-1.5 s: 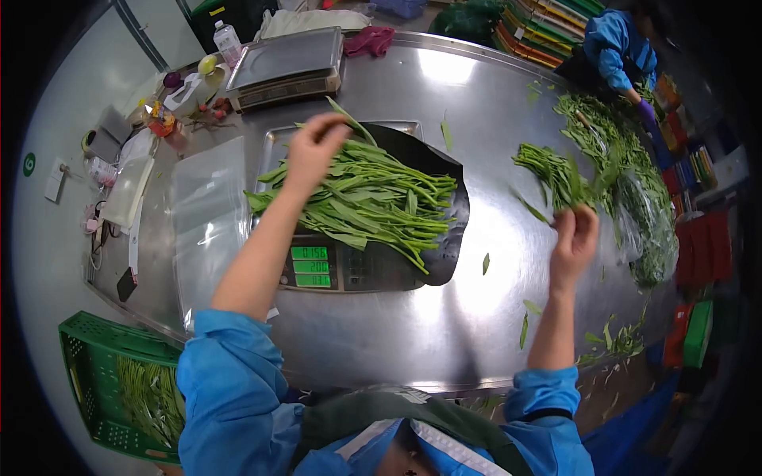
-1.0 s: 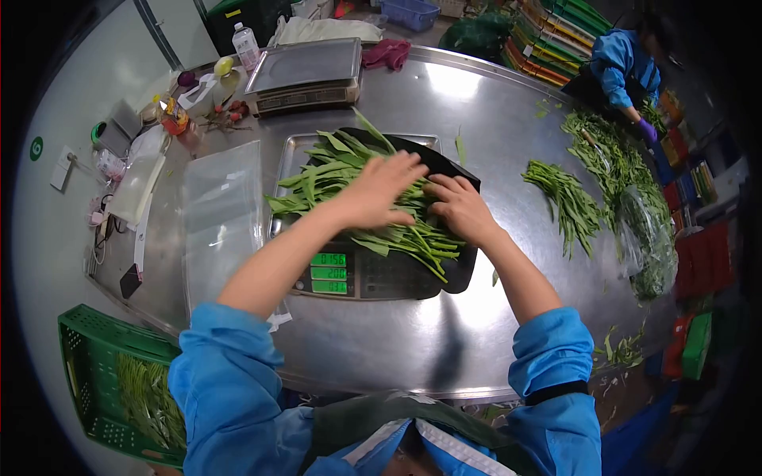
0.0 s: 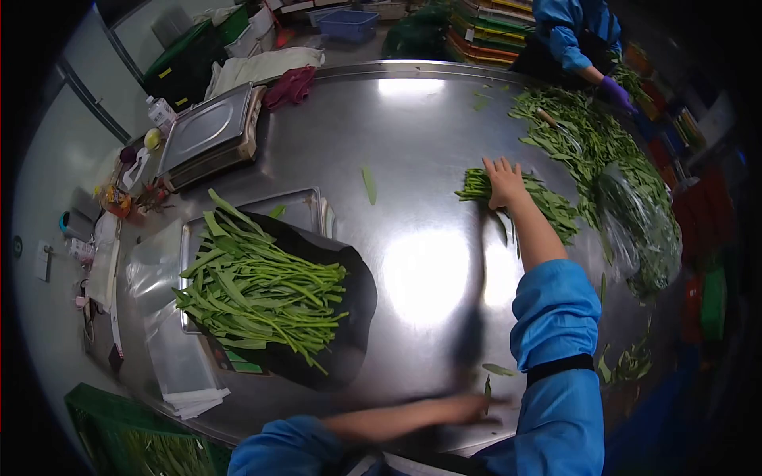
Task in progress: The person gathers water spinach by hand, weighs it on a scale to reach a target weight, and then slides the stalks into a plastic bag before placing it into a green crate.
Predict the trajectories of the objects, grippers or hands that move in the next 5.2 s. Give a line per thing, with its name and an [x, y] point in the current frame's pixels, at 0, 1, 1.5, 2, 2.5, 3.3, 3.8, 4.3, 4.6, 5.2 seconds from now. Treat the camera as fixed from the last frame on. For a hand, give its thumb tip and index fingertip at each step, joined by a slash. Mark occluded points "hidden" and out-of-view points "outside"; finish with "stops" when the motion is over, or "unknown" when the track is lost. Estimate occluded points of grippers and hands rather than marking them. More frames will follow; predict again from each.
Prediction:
bunch of water spinach: [524, 199] [444, 367] [425, 387] [229, 304] [229, 299] [229, 299] [229, 299] hidden hidden hidden
small handful of water spinach: hidden hidden [372, 386] [330, 404] [344, 417] [247, 234] [251, 235] hidden hidden hidden
left hand: [484, 408]/[495, 386] [431, 398]/[437, 393] [395, 416]/[400, 419] [344, 434]/[351, 437] [369, 455]/[371, 454] [353, 457]/[361, 447] [326, 447]/[334, 440] [342, 448]/[349, 441] [376, 433]/[382, 422] [341, 465]/[337, 458]
right hand: [498, 203]/[489, 159] [436, 417]/[427, 397] [410, 433]/[406, 422] [305, 304]/[283, 281] [361, 450]/[369, 440] [286, 278]/[281, 255] [482, 386]/[510, 371] [597, 421]/[602, 418] [554, 432]/[551, 434] [479, 427]/[478, 426]

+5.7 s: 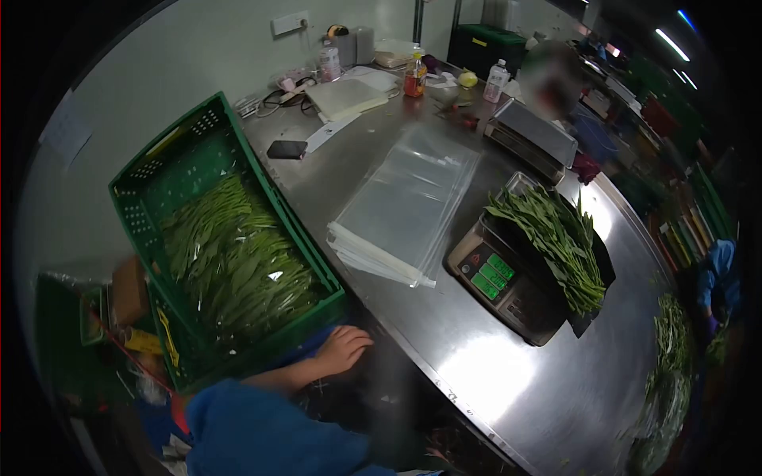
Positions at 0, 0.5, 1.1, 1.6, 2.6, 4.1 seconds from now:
green crate of bagged spinach: [224, 238] [231, 266] [231, 252] [224, 247] [213, 204] [219, 194]
left hand: [363, 348]/[369, 340] [227, 362]/[230, 344] [226, 363]/[229, 353] [227, 363]/[224, 356] [163, 147]/[152, 129] [163, 141]/[167, 134]
right hand: [424, 448]/[422, 445] [417, 436]/[422, 430] [348, 451]/[354, 445] [389, 471]/[393, 469] [312, 124]/[314, 118] [285, 135]/[287, 136]

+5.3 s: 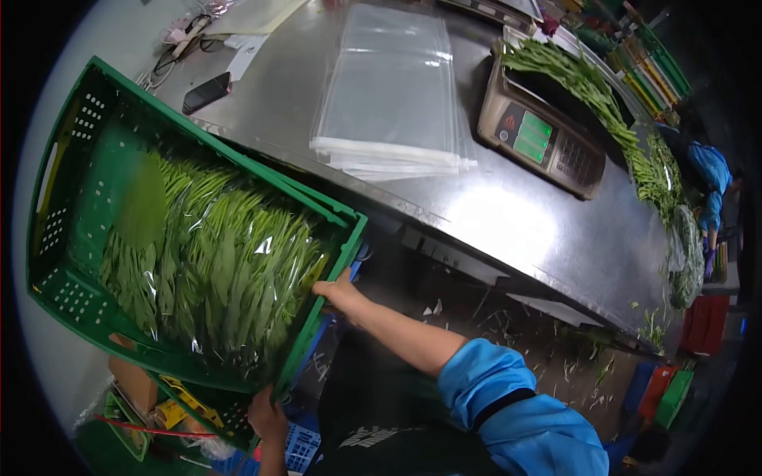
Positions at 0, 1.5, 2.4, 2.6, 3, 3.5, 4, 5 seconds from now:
pile of water spinach: [577, 86] [577, 86] [633, 179] [629, 190] [621, 171] [617, 148] stops
digital scale with keypad: [545, 137] [545, 137] [595, 234] [607, 265] [595, 215] [583, 194] stops
black plastic sheet: [595, 129] [595, 129] [657, 211] [655, 211] [656, 174] [640, 173] stops
thick stack of whitish bags: [256, 14] [256, 14] [256, 14] [256, 14] [256, 14] [256, 14] [256, 14] [284, 26]
left hand: [276, 403]/[269, 386] [326, 341]/[311, 315] [568, 198]/[560, 189] [560, 221]/[547, 215] [577, 172]/[566, 163] [468, 152]/[457, 130] [259, 62]/[261, 63] [259, 33]/[263, 32]
right hand: [310, 284]/[344, 269] [613, 257]/[613, 255] [612, 238]/[609, 237] [612, 252]/[609, 251] [612, 229]/[611, 227] [584, 239]/[590, 229] [513, 225]/[535, 218] [491, 264]/[495, 260]

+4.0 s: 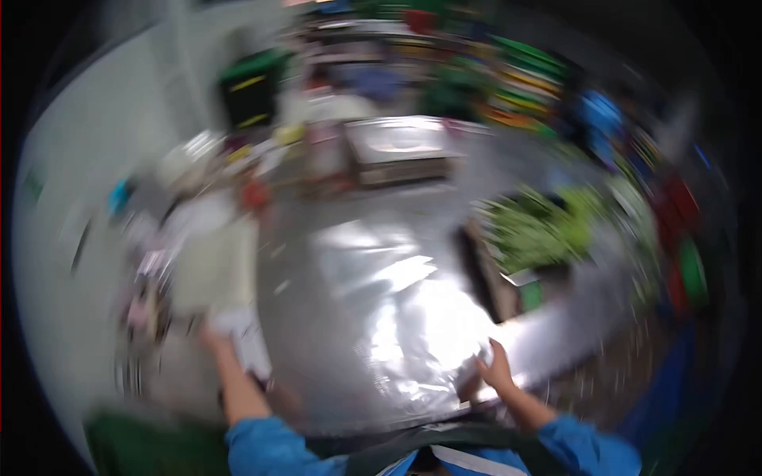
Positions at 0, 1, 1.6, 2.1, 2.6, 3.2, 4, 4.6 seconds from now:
thick stack of whitish bags: [217, 268] [208, 259] [253, 278] [240, 280] [226, 288] [206, 282] stops
left hand: [210, 318]/[212, 314] [192, 280]/[195, 276] [255, 295]/[245, 298] [229, 296]/[219, 293] [200, 318]/[184, 323] outside outside [328, 402]/[317, 389]
right hand: [479, 360]/[493, 342] [475, 403]/[477, 396] [469, 401]/[470, 394] [467, 404]/[468, 398] [464, 434]/[474, 421] outside outside [474, 457]/[474, 437]

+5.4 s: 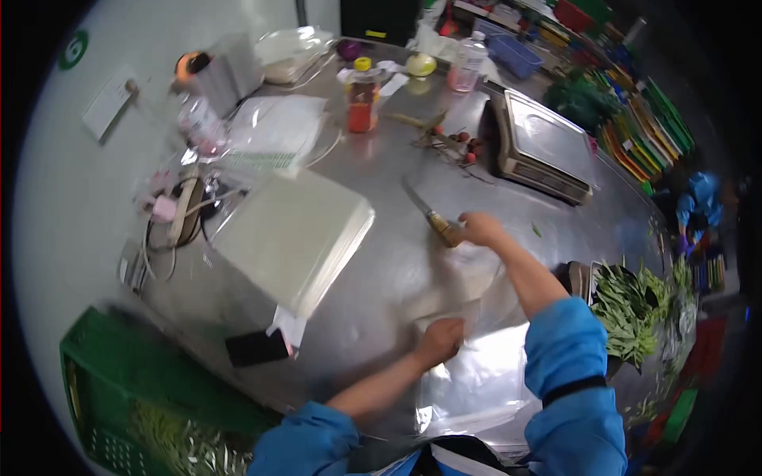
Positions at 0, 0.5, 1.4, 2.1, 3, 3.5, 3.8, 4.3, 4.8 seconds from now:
green crate of bagged spinach: [149, 411] [149, 411] [149, 411] [149, 411] [214, 445] outside outside outside [617, 471]
stack of long clear plastic bags: [470, 369] [485, 335] [475, 341] stops
wooden-handled knife: [436, 219] [442, 201] [557, 411] [641, 403] stops
left hand: [458, 336]/[463, 328] [426, 275]/[413, 260] [551, 394]/[563, 397] outside outside outside outside outside [666, 317]/[660, 304]
right hand: [457, 233]/[462, 220] [562, 312]/[563, 301] [566, 437]/[554, 422] [496, 472]/[487, 462] [331, 447]/[327, 453] [415, 440]/[401, 447] [433, 473]/[435, 468] [610, 435]/[607, 430] [651, 347]/[646, 343]

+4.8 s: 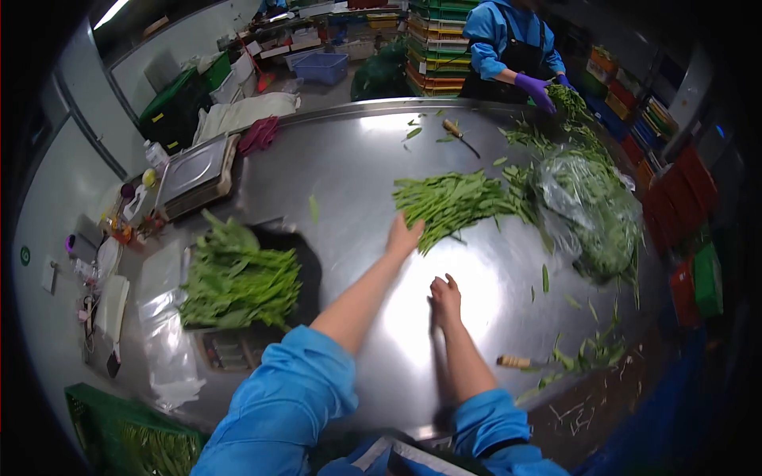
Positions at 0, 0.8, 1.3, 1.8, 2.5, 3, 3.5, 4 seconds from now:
large leafy bunch of water spinach: [455, 202] [430, 229] [390, 351] stops
left hand: [423, 224]/[405, 213] [410, 266]/[408, 267] [356, 406]/[349, 387] [403, 415]/[408, 402] [398, 412]/[402, 402] [390, 408]/[394, 389] stops
right hand: [435, 281]/[442, 276] [417, 283]/[416, 272] [412, 404]/[417, 396] [399, 325]/[402, 323] [421, 324]/[427, 309] [357, 329]/[358, 325] [354, 334]/[358, 331] [370, 302]/[371, 299]

